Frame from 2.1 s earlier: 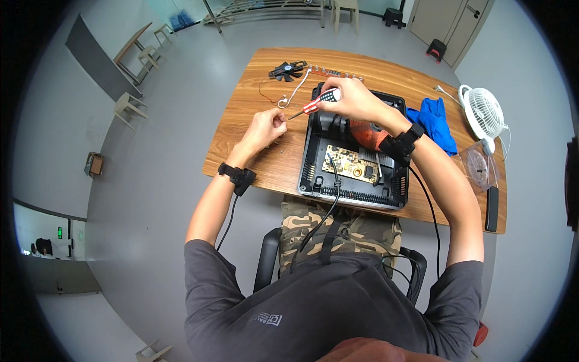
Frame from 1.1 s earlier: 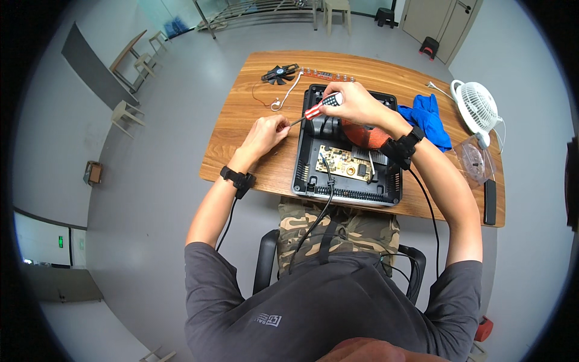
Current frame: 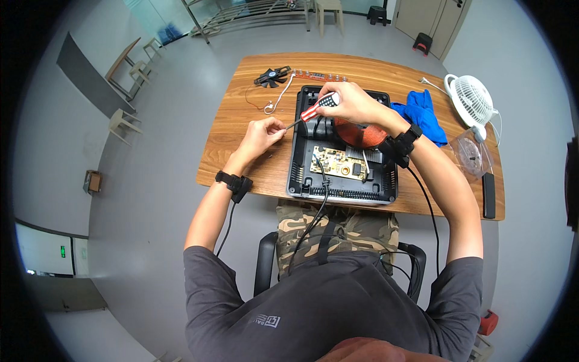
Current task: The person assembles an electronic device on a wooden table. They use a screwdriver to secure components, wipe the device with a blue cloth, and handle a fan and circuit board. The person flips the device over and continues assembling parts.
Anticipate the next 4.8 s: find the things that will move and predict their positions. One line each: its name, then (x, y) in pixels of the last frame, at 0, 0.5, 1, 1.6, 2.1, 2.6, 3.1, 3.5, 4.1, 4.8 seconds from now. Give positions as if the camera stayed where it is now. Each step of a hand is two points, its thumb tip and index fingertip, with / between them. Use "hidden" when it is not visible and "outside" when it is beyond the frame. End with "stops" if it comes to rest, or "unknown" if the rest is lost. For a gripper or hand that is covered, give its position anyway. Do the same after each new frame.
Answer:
flag-patterned screwdriver: (314, 110) (320, 112) (322, 112) (359, 106) (337, 124) (323, 144) (318, 152) stops
small metal screw: (285, 129) (290, 131) (290, 132) (311, 134) (305, 157) hidden hidden hidden hidden hidden
left hand: (284, 132)/(282, 129) (289, 135)/(291, 121) (288, 136)/(289, 126) (306, 173)/(319, 147) (308, 174)/(319, 148) (307, 175)/(319, 150) (307, 178)/(321, 154) (309, 177)/(321, 151) (308, 178)/(321, 151) (310, 174)/(315, 151)
right hand: (320, 111)/(323, 102) (325, 113)/(329, 102) (327, 114)/(332, 104) (369, 104)/(370, 94) (346, 125)/(343, 113) (329, 152)/(323, 132) (328, 156)/(322, 141) stops

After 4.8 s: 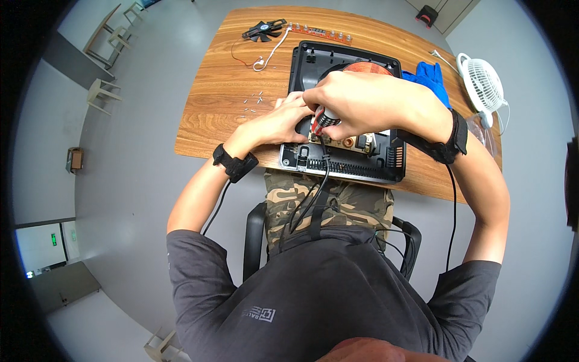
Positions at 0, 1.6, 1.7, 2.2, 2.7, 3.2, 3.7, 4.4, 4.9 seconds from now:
left hand: (306, 141)/(312, 116) (305, 141)/(311, 120) (304, 145)/(309, 127) (306, 142)/(312, 124) (307, 141)/(311, 122) (309, 138)/(313, 118) (305, 145)/(320, 112) stops
right hand: (332, 127)/(323, 108) (316, 126)/(311, 104) (299, 122)/(306, 106) (311, 123)/(315, 109) (320, 127)/(312, 108) (315, 126)/(313, 107) (309, 123)/(325, 111) (320, 128)/(328, 116) (316, 126)/(327, 116)

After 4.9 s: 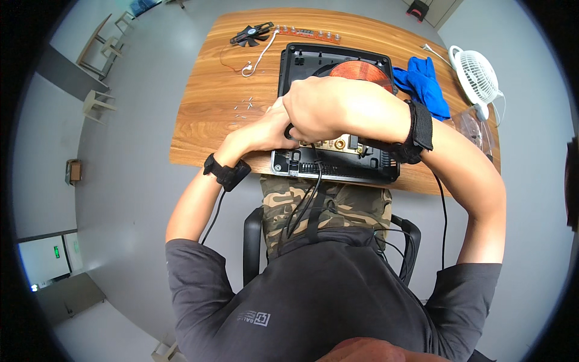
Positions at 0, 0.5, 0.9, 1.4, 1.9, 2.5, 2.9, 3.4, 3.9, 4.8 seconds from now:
flag-patterned screwdriver: hidden hidden hidden hidden hidden (312, 82) (322, 88) stops
left hand: (298, 147)/(307, 117) (296, 150)/(309, 114) (276, 118)/(280, 101) (238, 105)/(237, 100) (238, 97)/(235, 95) (281, 108)/(283, 100) (292, 112)/(294, 102) stops
right hand: (301, 130)/(311, 119) (302, 133)/(307, 123) (303, 137)/(310, 126) (306, 137)/(314, 121) (305, 136)/(314, 122) (319, 90)/(334, 69) (330, 92)/(335, 74) (326, 94)/(331, 78) stops

